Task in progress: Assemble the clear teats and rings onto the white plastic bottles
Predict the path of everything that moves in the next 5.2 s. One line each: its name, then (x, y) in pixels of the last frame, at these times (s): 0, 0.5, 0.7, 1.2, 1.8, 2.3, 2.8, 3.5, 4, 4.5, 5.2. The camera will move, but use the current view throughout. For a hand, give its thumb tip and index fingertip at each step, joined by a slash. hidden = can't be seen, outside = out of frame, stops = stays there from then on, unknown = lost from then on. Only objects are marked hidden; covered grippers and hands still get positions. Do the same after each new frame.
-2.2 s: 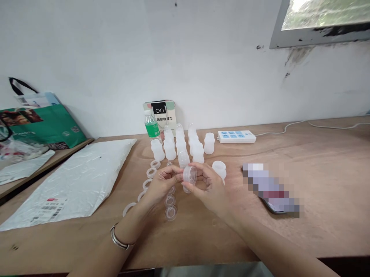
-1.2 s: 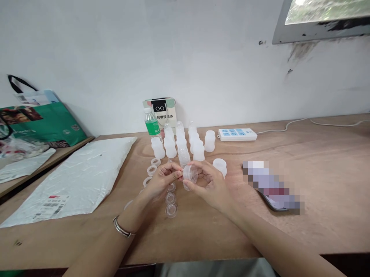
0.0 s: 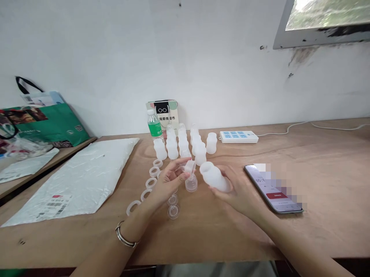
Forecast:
translucent screw ring with clear teat: (190, 167) (191, 181) (190, 183) (191, 182) (191, 180) (188, 180) (191, 183) (191, 180) (194, 174) (193, 177) (195, 178)
white plastic bottle: (214, 177) (210, 183) (210, 184) (210, 187) (208, 189) (206, 189) (210, 191) (209, 189) (212, 191) (211, 194) (214, 199)
left hand: (191, 173)/(192, 160) (193, 181)/(193, 177) (194, 181)/(194, 183) (194, 191)/(195, 177) (195, 183)/(193, 178) (181, 173)/(187, 166) (188, 189)/(196, 178) (192, 192)/(182, 152) (198, 187)/(200, 167) (200, 187)/(200, 177) (200, 186)/(204, 178)
right hand: (212, 187)/(210, 171) (213, 187)/(204, 173) (215, 189)/(202, 178) (212, 192)/(203, 176) (208, 196)/(204, 177) (203, 197)/(200, 178) (203, 201)/(199, 180) (204, 201)/(200, 180) (208, 195)/(200, 183) (209, 199)/(204, 187) (209, 204)/(206, 203)

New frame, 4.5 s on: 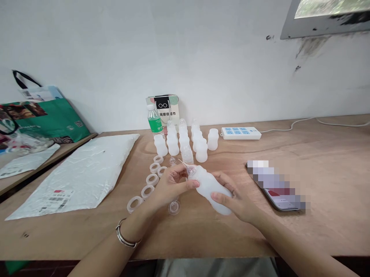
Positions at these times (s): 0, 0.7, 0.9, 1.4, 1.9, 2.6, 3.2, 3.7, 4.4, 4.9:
translucent screw ring with clear teat: (194, 173) (195, 175) (214, 158) (214, 155) (196, 172) (199, 170) (218, 139) stops
white plastic bottle: (212, 191) (216, 196) (223, 182) (219, 177) (212, 185) (207, 190) (215, 151) stops
clear dome cap: hidden hidden (193, 178) (195, 168) (189, 166) (196, 167) (219, 136) stops
translucent screw ring: (148, 192) (148, 192) (148, 192) (148, 192) (148, 192) (148, 192) (148, 192) (148, 192) (164, 175) (187, 161)
clear silicone teat: (173, 206) (173, 206) (173, 206) (173, 206) (173, 206) (173, 206) (173, 206) (173, 206) (173, 207) (199, 162)
left hand: (201, 184)/(200, 173) (201, 183)/(205, 174) (194, 171)/(197, 158) (196, 170)/(194, 160) (191, 170)/(191, 152) (197, 177)/(198, 152) (176, 160)/(180, 150) (161, 178)/(160, 176) (166, 177)/(166, 168) (188, 165)/(186, 154)
right hand: (210, 196)/(205, 183) (210, 201)/(207, 200) (217, 182)/(210, 184) (216, 173)/(203, 169) (203, 194)/(200, 179) (201, 196)/(202, 182) (209, 155)/(216, 146) (210, 182)/(209, 185) (173, 219)/(171, 206) (197, 168)/(196, 159)

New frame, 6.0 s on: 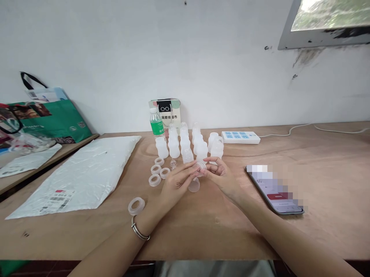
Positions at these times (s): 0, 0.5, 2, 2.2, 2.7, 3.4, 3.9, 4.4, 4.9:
translucent screw ring: (200, 168) (201, 171) (206, 168) (213, 160) (214, 165) (206, 172) (208, 171) (207, 174) (199, 169)
clear silicone teat: (200, 168) (200, 171) (202, 167) (210, 159) (211, 163) (201, 173) (202, 171) (198, 170) (195, 169)
clear dome cap: (194, 185) (194, 185) (194, 185) (194, 185) (183, 163) (195, 174) (194, 173) (193, 171) (192, 169)
left hand: (196, 176)/(202, 170) (192, 174)/(198, 171) (187, 169)/(191, 161) (194, 181)/(198, 168) (187, 166)/(182, 159) (199, 183)/(202, 166) (196, 180)/(199, 165) (201, 184)/(208, 171) (195, 176)/(198, 162)
right hand: (201, 170)/(204, 162) (202, 171)/(197, 162) (209, 167)/(204, 162) (216, 159)/(211, 155) (213, 160)/(212, 160) (207, 170)/(199, 161) (205, 171)/(203, 164) (203, 173)/(199, 164) (208, 163)/(203, 151)

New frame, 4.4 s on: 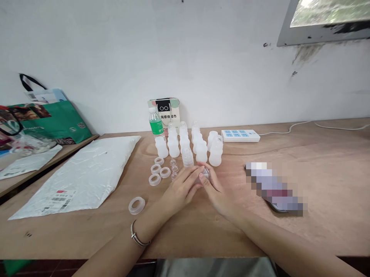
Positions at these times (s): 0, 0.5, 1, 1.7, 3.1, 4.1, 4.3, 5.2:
translucent screw ring: (205, 173) (198, 168) (187, 162) (170, 161) (186, 170) (187, 164) stops
clear silicone teat: (197, 169) (193, 168) (181, 162) (167, 161) (179, 167) (182, 161) (181, 161) (179, 163)
clear dome cap: (191, 170) (191, 169) (175, 162) (164, 161) (176, 166) (180, 160) stops
white plastic bottle: (201, 152) (201, 152) (201, 152) (205, 183) (202, 177) (205, 173) (204, 173) (204, 177)
left hand: (200, 183)/(207, 170) (194, 175)/(197, 161) (183, 170)/(180, 153) (176, 164)/(170, 152) (189, 173)/(182, 163) (181, 172)/(178, 157) (180, 163)/(180, 157) (187, 168)/(183, 160)
right hand: (202, 172)/(198, 163) (207, 162)/(202, 150) (199, 149)/(201, 144) (195, 171)/(193, 149) (202, 187)/(200, 173) (203, 181)/(208, 172) stops

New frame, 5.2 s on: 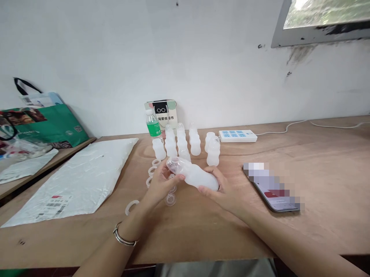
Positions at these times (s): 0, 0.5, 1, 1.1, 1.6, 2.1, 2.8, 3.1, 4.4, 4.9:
translucent screw ring: (183, 168) (180, 172) (179, 176) (179, 176) (191, 184) (235, 145) (225, 145) hidden (226, 145) (226, 145)
clear silicone teat: (176, 165) (174, 169) (172, 171) (173, 171) (186, 180) (236, 139) (225, 140) hidden (227, 140) (227, 140)
clear dome cap: (174, 165) (172, 167) (170, 170) (171, 170) (185, 178) (237, 138) (226, 139) hidden (228, 139) (228, 139)
white plastic bottle: (201, 178) (198, 184) (195, 194) (196, 193) (199, 197) (230, 154) (221, 155) stops
white plastic bottle: (195, 144) (195, 144) (195, 144) (195, 144) (195, 144) (195, 144) (195, 144) (195, 144) (201, 177) (200, 180)
translucent screw ring: (150, 182) (150, 182) (150, 182) (150, 182) (150, 182) hidden hidden hidden hidden (166, 168)
left hand: (184, 170)/(180, 161) (188, 172)/(189, 170) (187, 180)/(190, 173) (188, 181)/(192, 173) (193, 200)/(197, 166) (163, 160)/(174, 156) (163, 155)/(167, 151) (160, 155)/(163, 152) unknown
right hand: (201, 185)/(203, 176) (194, 192)/(194, 185) (200, 191)/(194, 199) (199, 191)/(194, 199) (197, 207)/(192, 197) (226, 156)/(231, 153) (226, 148)/(228, 139) (194, 140)/(194, 134) (193, 178)/(194, 168) (170, 198)/(168, 198)

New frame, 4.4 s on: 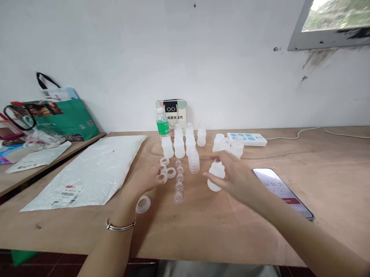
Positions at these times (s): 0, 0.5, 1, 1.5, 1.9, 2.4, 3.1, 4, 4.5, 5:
translucent screw ring: hidden (176, 166) (194, 162) (199, 166) (201, 168) (204, 181) (207, 182) (206, 184) (206, 183) (206, 180)
clear silicone teat: (179, 198) (178, 192) (206, 162) (203, 166) (201, 168) (204, 181) (207, 181) (206, 183) (205, 182) (205, 179)
right hand: (204, 177)/(205, 167) (179, 196)/(177, 196) (208, 165)/(202, 158) (207, 173)/(200, 162) (204, 180)/(206, 166) (200, 190)/(198, 172) (202, 187)/(203, 179) (201, 191)/(202, 183) (202, 188)/(199, 180) (204, 185)/(203, 175)

